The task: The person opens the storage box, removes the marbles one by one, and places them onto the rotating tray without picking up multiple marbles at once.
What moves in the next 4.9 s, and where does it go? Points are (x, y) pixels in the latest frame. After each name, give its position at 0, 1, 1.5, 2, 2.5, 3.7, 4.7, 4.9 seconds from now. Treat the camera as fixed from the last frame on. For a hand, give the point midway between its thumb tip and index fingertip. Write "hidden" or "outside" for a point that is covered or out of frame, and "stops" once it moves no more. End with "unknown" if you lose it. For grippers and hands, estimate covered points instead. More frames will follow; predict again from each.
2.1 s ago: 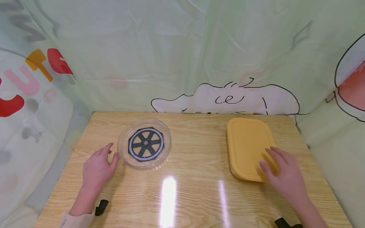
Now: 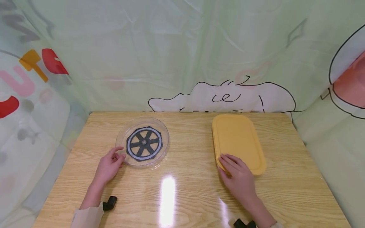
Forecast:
yellow storage box: (238, 149) (222, 147) (214, 146) stops
yellow box lid: (238, 144) (222, 142) (214, 141) (213, 142) (213, 142) (214, 140) (224, 132) (225, 131)
clear rotating tray: (143, 142) (148, 147) stops
right hand: (227, 162) (213, 164) (206, 165) (205, 164) (205, 165) (207, 161) (234, 148) (239, 145)

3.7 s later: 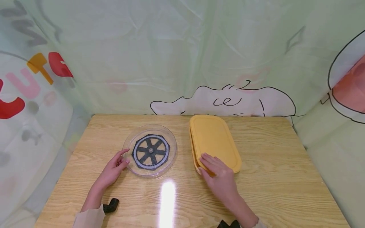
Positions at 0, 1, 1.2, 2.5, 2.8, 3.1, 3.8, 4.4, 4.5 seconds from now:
yellow box lid: (215, 143) (225, 135) (226, 134) (256, 142) (259, 143) (259, 146) (258, 153) stops
right hand: (208, 164) (235, 151) (240, 148) (294, 145) (300, 148) (301, 152) (298, 162) stops

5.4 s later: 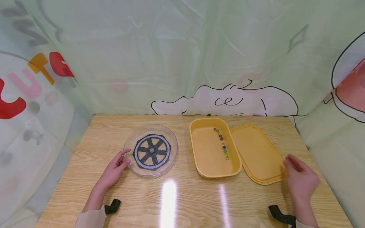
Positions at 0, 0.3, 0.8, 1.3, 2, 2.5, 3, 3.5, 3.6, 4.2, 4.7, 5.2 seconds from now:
amber glass marble: (215, 129) (215, 129) (215, 129) (215, 129) (215, 129) (215, 129) (215, 129) hidden hidden hidden hidden (200, 129)
right hand: (296, 156) (288, 154) (277, 149) (265, 145) (250, 140) (240, 135) (229, 127) (219, 127) (218, 128) (216, 130) (217, 130) (212, 132)

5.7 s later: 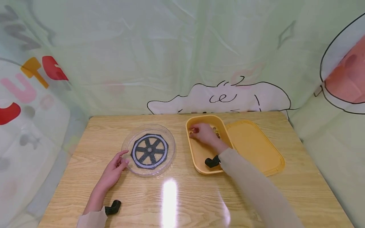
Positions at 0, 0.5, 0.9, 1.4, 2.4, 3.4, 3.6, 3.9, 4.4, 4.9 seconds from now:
amber glass marble: (191, 134) (190, 134) (191, 132) (191, 129) (172, 138) (157, 152) (156, 154) (155, 157) (146, 168) (146, 168)
right hand: (198, 133) (197, 135) (198, 133) (198, 128) (179, 136) (165, 150) (164, 151) (164, 152) (167, 148) (181, 136)

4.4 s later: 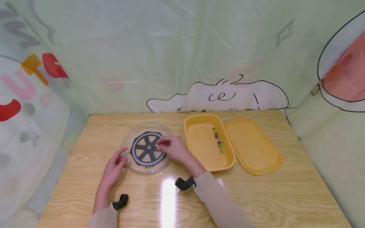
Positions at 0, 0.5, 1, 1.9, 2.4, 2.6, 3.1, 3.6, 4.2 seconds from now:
right hand: (166, 145) (181, 134) (182, 134) (181, 136) (180, 136) (180, 136) (182, 135) (186, 132) (194, 131)

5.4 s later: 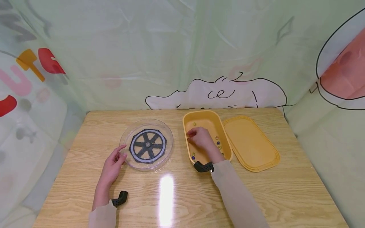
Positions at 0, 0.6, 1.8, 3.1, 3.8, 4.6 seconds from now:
dark red glass marble: (189, 139) (189, 140) (189, 133) (162, 147) (157, 150) (155, 151)
right hand: (197, 137) (197, 140) (196, 132) (169, 144) (163, 148) (162, 148)

